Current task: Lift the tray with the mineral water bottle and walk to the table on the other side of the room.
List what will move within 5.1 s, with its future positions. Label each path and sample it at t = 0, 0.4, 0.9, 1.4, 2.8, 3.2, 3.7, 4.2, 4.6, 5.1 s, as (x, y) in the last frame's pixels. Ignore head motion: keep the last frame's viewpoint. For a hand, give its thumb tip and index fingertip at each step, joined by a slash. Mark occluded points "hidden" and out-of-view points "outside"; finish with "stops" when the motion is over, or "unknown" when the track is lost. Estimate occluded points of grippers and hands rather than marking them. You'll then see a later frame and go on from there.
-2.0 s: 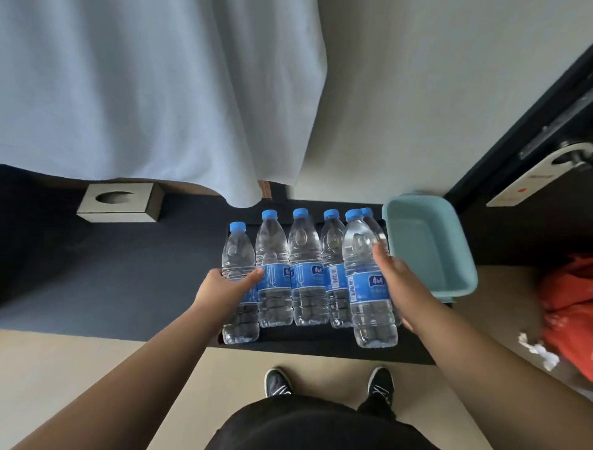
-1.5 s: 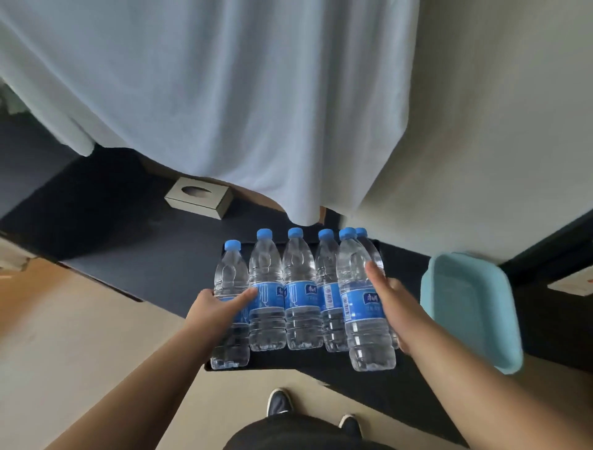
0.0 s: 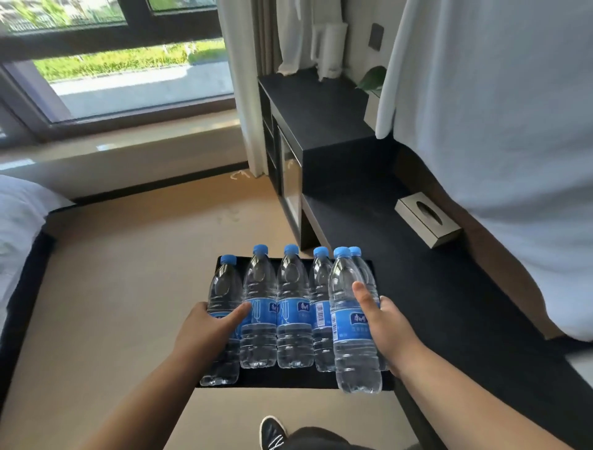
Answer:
black tray: (298, 325) (246, 298) (228, 269) (228, 218) (197, 150) (212, 137) (242, 109) (272, 105) (293, 107) (299, 119)
water bottle with blue cap: (223, 320) (161, 294) (153, 266) (169, 209) (145, 126) (168, 113) (207, 80) (245, 73) (274, 71) (290, 80)
water bottle with blue cap: (259, 309) (199, 283) (186, 255) (193, 203) (166, 128) (187, 116) (222, 86) (259, 80) (285, 78) (298, 88)
water bottle with blue cap: (294, 309) (228, 276) (210, 243) (215, 188) (181, 119) (200, 108) (235, 79) (269, 76) (292, 77) (301, 89)
water bottle with blue cap: (322, 311) (234, 265) (216, 222) (226, 160) (181, 91) (202, 82) (239, 53) (272, 51) (291, 52) (299, 67)
water bottle with blue cap: (352, 322) (287, 282) (262, 244) (257, 188) (218, 128) (233, 118) (262, 93) (292, 95) (306, 101) (308, 116)
water bottle with blue cap: (367, 276) (280, 235) (249, 198) (246, 140) (206, 87) (224, 80) (260, 56) (297, 62) (318, 74) (322, 95)
left hand: (249, 304)/(227, 311) (188, 276)/(166, 289) (173, 248)/(159, 265) (186, 197)/(172, 211) (159, 124)/(145, 131) (180, 110)/(170, 120) (218, 80)/(211, 91) (256, 72)/(248, 80) (284, 75)/(276, 78) (298, 82)/(293, 88)
right hand: (355, 281)/(364, 294) (270, 240)/(292, 261) (240, 205)/(260, 233) (241, 146)/(260, 175) (207, 95)/(222, 118) (224, 88)/(234, 110) (257, 61)/(265, 82) (293, 65)/(298, 89) (311, 65)/(316, 97) (318, 88)/(316, 110)

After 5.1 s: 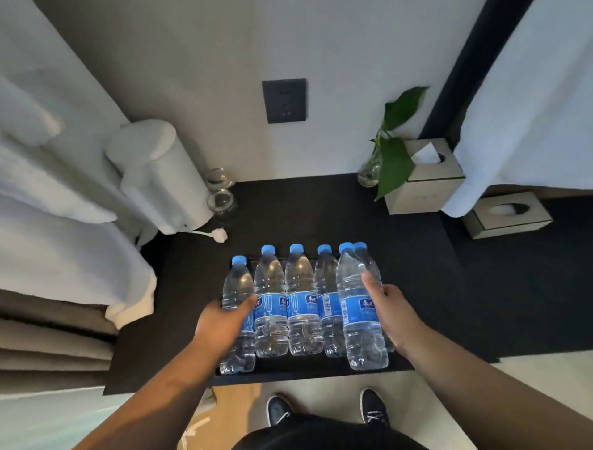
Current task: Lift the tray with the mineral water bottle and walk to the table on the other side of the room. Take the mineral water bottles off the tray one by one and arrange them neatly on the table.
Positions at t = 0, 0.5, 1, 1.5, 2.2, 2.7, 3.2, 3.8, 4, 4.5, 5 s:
water bottle with blue cap: (238, 315) (247, 316) (250, 318) (251, 318) (251, 320) (250, 322) (247, 318) (244, 304) (242, 290) (235, 244) (250, 199)
water bottle with blue cap: (271, 303) (279, 303) (279, 306) (280, 306) (280, 306) (280, 306) (279, 313) (277, 304) (275, 291) (265, 242) (276, 195)
water bottle with blue cap: (359, 308) (364, 304) (362, 303) (364, 303) (364, 307) (333, 306) stops
water bottle with blue cap: (372, 269) (376, 263) (381, 263) (361, 311) stops
left hand: (254, 297)/(242, 310) (263, 294)/(244, 308) (261, 299)/(235, 314) (261, 304)/(234, 311) (261, 291)/(240, 291) (260, 270)/(252, 286) (249, 260)/(256, 281) (247, 243)/(232, 260) (246, 236)/(226, 250) (239, 201)/(222, 215) (249, 171)/(239, 181)
right hand: (360, 272)/(368, 291) (366, 267)/(372, 288) (369, 265)/(375, 287) (369, 269)/(380, 294) (341, 273)/(366, 263) (282, 263)/(293, 251) (257, 264)/(277, 260) (263, 245)/(279, 254) (259, 237)/(276, 242) (252, 197)/(267, 199) (265, 167)/(273, 164)

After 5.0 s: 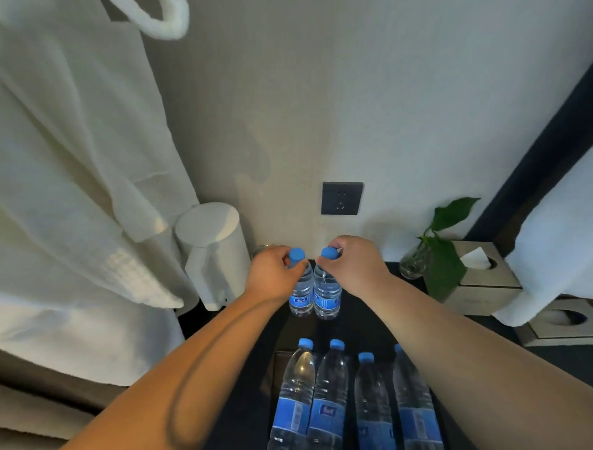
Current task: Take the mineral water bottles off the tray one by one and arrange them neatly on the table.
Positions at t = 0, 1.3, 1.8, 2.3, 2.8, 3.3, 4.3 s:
water bottle with blue cap: (300, 288) (299, 264) stops
water bottle with blue cap: (327, 288) (327, 267) stops
water bottle with blue cap: (294, 405) (294, 405) (293, 410) (300, 421) (313, 413) (311, 359) (302, 297)
water bottle with blue cap: (329, 406) (326, 410) (333, 412) (345, 425) (356, 428) (361, 358) (356, 278)
left hand: (303, 260)/(293, 269) (301, 315)/(289, 307) (313, 347)/(295, 351) (320, 348)/(303, 358) (320, 336)/(306, 343) (315, 308)/(303, 309) (301, 267)/(292, 267)
right hand: (319, 258)/(327, 256) (329, 339)/(347, 350) (318, 341)/(334, 355) (324, 347)/(343, 361) (334, 344)/(357, 351) (353, 304)/(368, 305) (355, 248)/(361, 248)

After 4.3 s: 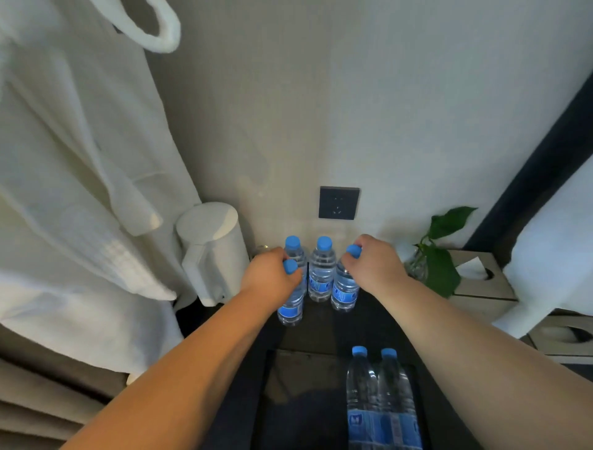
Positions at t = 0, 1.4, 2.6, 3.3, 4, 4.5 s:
water bottle with blue cap: (347, 281) (346, 269) stops
water bottle with blue cap: (363, 413) (359, 420) (347, 413) (333, 363) (323, 301) (320, 296)
water bottle with blue cap: (398, 415) (399, 424) (391, 412) (371, 370) (353, 305) (348, 300)
left hand: (294, 268)/(286, 268) (360, 363)/(343, 380) (355, 343)/(338, 355) (341, 317)/(327, 319) (328, 277)/(320, 278) (322, 270)/(313, 273)
right hand: (348, 252)/(355, 252) (378, 352)/(396, 371) (365, 342)/(383, 354) (361, 312)/(377, 316) (351, 276)/(357, 276) (342, 275)/(351, 270)

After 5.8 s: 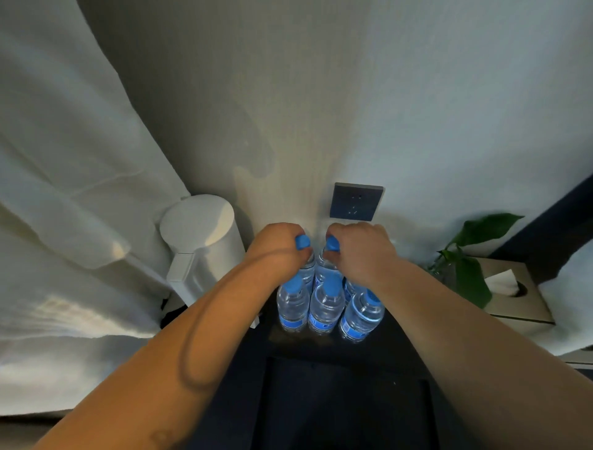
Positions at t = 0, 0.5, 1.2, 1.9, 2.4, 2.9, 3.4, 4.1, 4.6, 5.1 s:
water bottle with blue cap: (352, 288) (352, 288) (352, 288) (352, 288) (352, 288) (352, 288) (352, 288) (352, 288) (352, 288) (360, 276)
left hand: (306, 247)/(302, 245) (309, 235)/(306, 231) (304, 238)/(310, 229) (309, 232)/(304, 223) (307, 234)/(307, 227) (306, 235)/(308, 228) (308, 235)/(310, 228) (304, 234)/(307, 224) (305, 232)/(307, 221) (326, 234)/(322, 212)
right hand: (323, 247)/(332, 236) (327, 237)/(335, 229) (329, 236)/(334, 225) (329, 236)/(332, 223) (326, 232)/(336, 222) (328, 235)/(334, 222) (330, 232)/(338, 224) (340, 238)/(348, 219) (346, 245)/(357, 230) (352, 263)/(373, 251)

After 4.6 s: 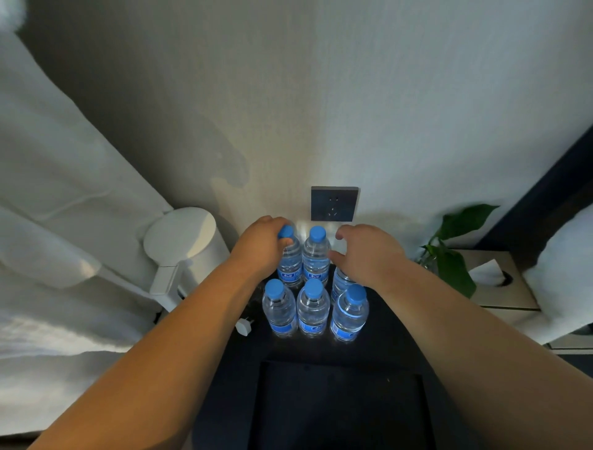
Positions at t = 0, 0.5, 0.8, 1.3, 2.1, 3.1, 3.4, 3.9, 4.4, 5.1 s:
water bottle with blue cap: (289, 260) (293, 267) (296, 265) (294, 259) (294, 259) (292, 276) stops
water bottle with blue cap: (343, 276) (343, 276) (347, 275) (346, 273) (346, 260) (344, 258) (344, 258) (344, 259) (340, 273) (340, 273)
left hand: (287, 237)/(289, 226) (307, 237)/(302, 216) (301, 235)/(289, 224) (292, 234)/(285, 231) (294, 235)/(288, 225) (320, 232)/(314, 223) (318, 233)/(315, 223) (320, 232)/(314, 223) (310, 248)/(300, 228) (284, 293)/(278, 280)
right hand: (327, 246)/(338, 232) (334, 264)/(355, 250) (345, 261)/(353, 252) (345, 260)/(352, 251) (350, 238)/(352, 233) (338, 234)/(353, 227) (342, 236)/(352, 228) (341, 237)/(351, 226) (334, 248)/(341, 246) (303, 280)/(315, 287)

